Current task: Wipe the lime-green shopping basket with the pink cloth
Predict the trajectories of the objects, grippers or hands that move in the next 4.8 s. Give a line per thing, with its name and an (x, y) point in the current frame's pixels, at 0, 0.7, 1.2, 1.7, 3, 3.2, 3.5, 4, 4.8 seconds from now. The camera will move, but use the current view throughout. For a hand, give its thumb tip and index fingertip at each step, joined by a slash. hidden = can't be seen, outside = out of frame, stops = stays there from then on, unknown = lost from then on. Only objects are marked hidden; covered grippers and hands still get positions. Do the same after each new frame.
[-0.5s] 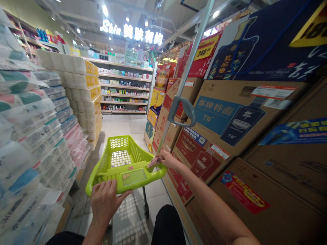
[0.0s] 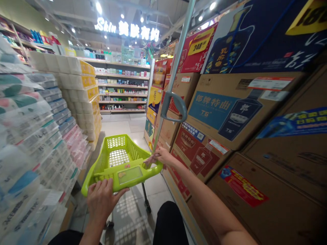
lime-green shopping basket cart: (122, 164) (119, 164) (119, 164) (118, 165) (118, 159) (118, 157) (118, 158) (120, 159) (117, 162)
pink cloth: (151, 160) (150, 164) (151, 154) (153, 163) (151, 156) (142, 159) (146, 156) (147, 155) (128, 165)
left hand: (123, 186)/(113, 186) (121, 185)/(110, 187) (126, 185)/(116, 186) (122, 185)/(111, 185) (125, 179)/(114, 180) (122, 176)/(113, 178) (121, 176)/(113, 179) (126, 176)/(116, 180) (118, 185)/(112, 186)
right hand: (156, 157)/(153, 158) (156, 167)/(152, 163) (156, 153)/(153, 154) (158, 168)/(154, 163) (154, 161)/(151, 157) (147, 163)/(143, 160) (151, 161)/(148, 157) (150, 159)/(148, 157) (137, 168)/(134, 166)

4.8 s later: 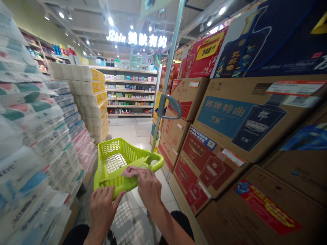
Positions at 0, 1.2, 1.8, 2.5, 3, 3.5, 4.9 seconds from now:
lime-green shopping basket cart: (121, 167) (112, 174) (111, 174) (111, 168) (108, 165) (108, 164) (115, 165)
pink cloth: (131, 171) (135, 166) (133, 169) (127, 161) (122, 156) (139, 151) hidden
left hand: (120, 192)/(115, 192) (129, 198)/(121, 199) (130, 196)/(122, 198) (130, 183)/(124, 184) (127, 180)/(121, 181) (126, 178)/(120, 178) (118, 184)/(120, 181)
right hand: (140, 176)/(137, 172) (135, 169)/(137, 169) (134, 167)/(137, 164) unknown

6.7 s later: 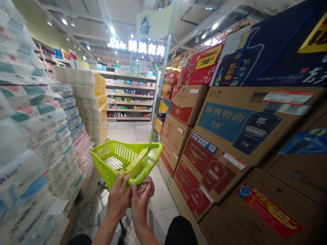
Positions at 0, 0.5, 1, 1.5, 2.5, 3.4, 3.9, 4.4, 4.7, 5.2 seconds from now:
lime-green shopping basket cart: (125, 163) (125, 164) (120, 169) (126, 170) stops
pink cloth: (146, 187) (142, 185) (126, 197) (139, 210) (128, 203) (149, 241) outside outside outside outside
left hand: (130, 186)/(130, 174) (121, 192)/(122, 179) (117, 194)/(116, 187) (138, 210)/(139, 194) (126, 203)/(125, 195) (115, 239)/outside outside outside/(114, 242) outside unknown
right hand: (137, 181)/(144, 178) (122, 190)/(119, 186) (136, 158)/(136, 163) (136, 168)/(134, 173) (122, 229)/(129, 187) (176, 221)/(169, 218) (166, 221)/(153, 213) (165, 222)/(165, 214) (167, 243)/(160, 235) outside

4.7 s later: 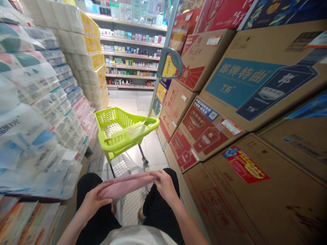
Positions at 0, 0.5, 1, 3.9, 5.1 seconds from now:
lime-green shopping basket cart: (123, 129) (123, 129) (123, 129) (122, 129) (106, 133)
pink cloth: (127, 186) (132, 199) (132, 205) (149, 143) (132, 159)
right hand: (153, 180)/(149, 176) (133, 191)/(129, 191) (131, 186)/(128, 186) (144, 137)/(143, 138) (113, 149)/(107, 150)

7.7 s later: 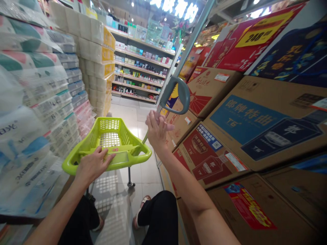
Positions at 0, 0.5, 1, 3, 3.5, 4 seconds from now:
pink cloth: (160, 124) (162, 124) (152, 137) (144, 139) (141, 149) (138, 146)
left hand: (114, 154)/(106, 157) (115, 154)/(108, 156) (115, 154)/(107, 156) (83, 151)/(82, 150) (90, 151)/(87, 150) (91, 153)/(89, 152)
right hand: (150, 126)/(146, 116) (151, 126)/(146, 121) (151, 130)/(147, 128) (143, 143)/(140, 130) (142, 150)/(136, 148) (139, 145)/(136, 146)

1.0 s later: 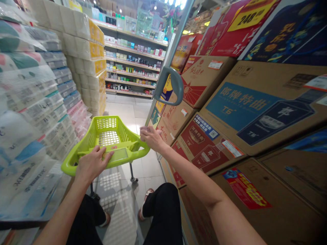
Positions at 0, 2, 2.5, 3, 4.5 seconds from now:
lime-green shopping basket cart: (106, 142) (101, 145) (105, 144) (107, 145) (117, 141)
pink cloth: (148, 132) (140, 135) (139, 145) (136, 143) (137, 158)
left hand: (112, 152)/(105, 155) (80, 153)/(79, 151) (87, 152)/(84, 151) (88, 153)/(86, 153) (111, 149)/(106, 151)
right hand: (147, 125)/(143, 124) (139, 139)/(136, 126) (140, 146)/(134, 144) (137, 141)/(133, 142) (140, 157)/(136, 155)

